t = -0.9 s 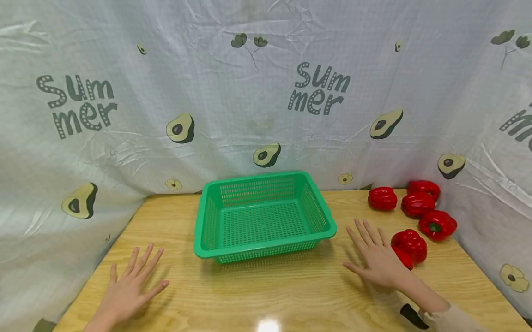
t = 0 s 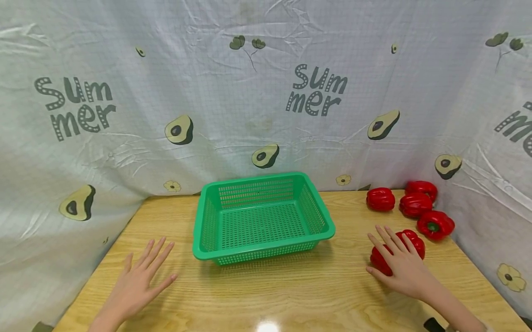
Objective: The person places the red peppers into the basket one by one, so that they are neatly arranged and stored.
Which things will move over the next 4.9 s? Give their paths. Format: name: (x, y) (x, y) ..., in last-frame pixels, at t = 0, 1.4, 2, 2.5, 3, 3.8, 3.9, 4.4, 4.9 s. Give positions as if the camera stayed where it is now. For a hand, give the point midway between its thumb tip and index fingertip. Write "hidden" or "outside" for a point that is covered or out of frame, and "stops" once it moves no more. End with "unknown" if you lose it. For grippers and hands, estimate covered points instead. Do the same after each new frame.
red bell pepper: (387, 261) (387, 261) (387, 261) (387, 262) (383, 259) (364, 241) (361, 237) (348, 219) (327, 201)
left hand: (172, 258) (218, 241) unknown
right hand: (363, 251) (381, 271) (381, 274) (380, 268) (374, 264) (353, 242) (350, 239) (335, 220) (314, 200)

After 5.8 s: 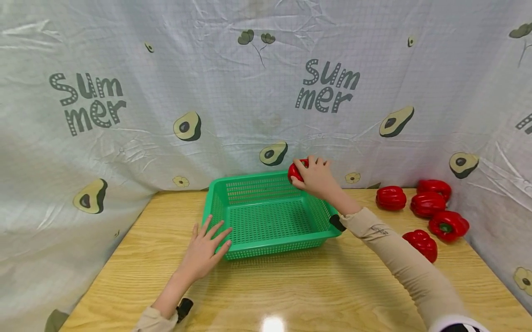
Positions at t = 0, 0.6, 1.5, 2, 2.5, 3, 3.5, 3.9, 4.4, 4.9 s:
red bell pepper: (301, 172) (293, 177) (298, 188) (297, 194) stops
right hand: (289, 169) (281, 170) (288, 183) (281, 191) (285, 197) (288, 190) (296, 189) (305, 196) (327, 213) (363, 232)

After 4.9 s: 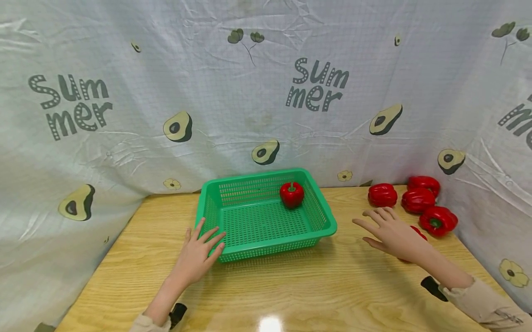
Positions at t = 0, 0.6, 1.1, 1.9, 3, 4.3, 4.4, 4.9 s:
red bell pepper: (411, 243) (411, 243) (411, 243) (409, 245) (397, 234) (338, 204) (335, 203) (318, 198)
right hand: (355, 230) (385, 238) (393, 241) (399, 247) (381, 240) (330, 206) (327, 204) (308, 199)

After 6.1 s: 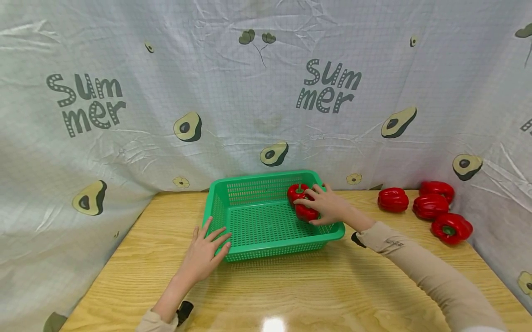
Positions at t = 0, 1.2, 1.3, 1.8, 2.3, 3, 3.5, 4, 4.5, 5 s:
right hand: (298, 213) (298, 217) (297, 217) (299, 217) (305, 214) (340, 206) (368, 207) (387, 204) (393, 200) (391, 200)

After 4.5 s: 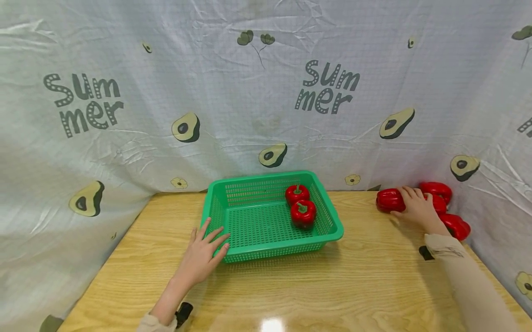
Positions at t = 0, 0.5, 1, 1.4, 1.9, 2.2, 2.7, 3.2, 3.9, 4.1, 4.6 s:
red bell pepper: (391, 200) (391, 200) (391, 200) (392, 202) (388, 204) (386, 205) (386, 205) (380, 199) (354, 194) (347, 193) (324, 190)
right hand: (391, 201) (389, 201) (390, 202) (391, 204) (386, 204) (385, 206) (379, 206) (370, 201) (344, 196) (337, 195) (314, 189)

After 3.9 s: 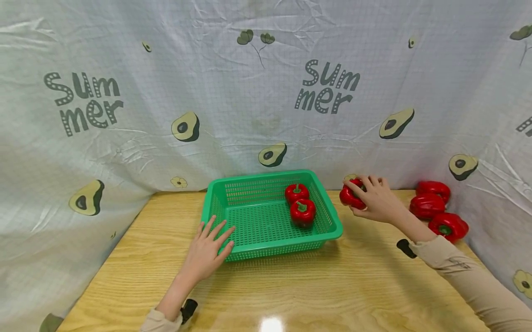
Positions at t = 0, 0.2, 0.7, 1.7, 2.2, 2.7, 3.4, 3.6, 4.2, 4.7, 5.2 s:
red bell pepper: (354, 194) (347, 192) (324, 189) (284, 189) (276, 192) (276, 194) (275, 197) stops
right hand: (344, 195) (336, 194) (314, 189) (275, 189) (268, 193) (267, 195) (266, 198) (267, 199) (268, 201) (268, 196) (269, 191)

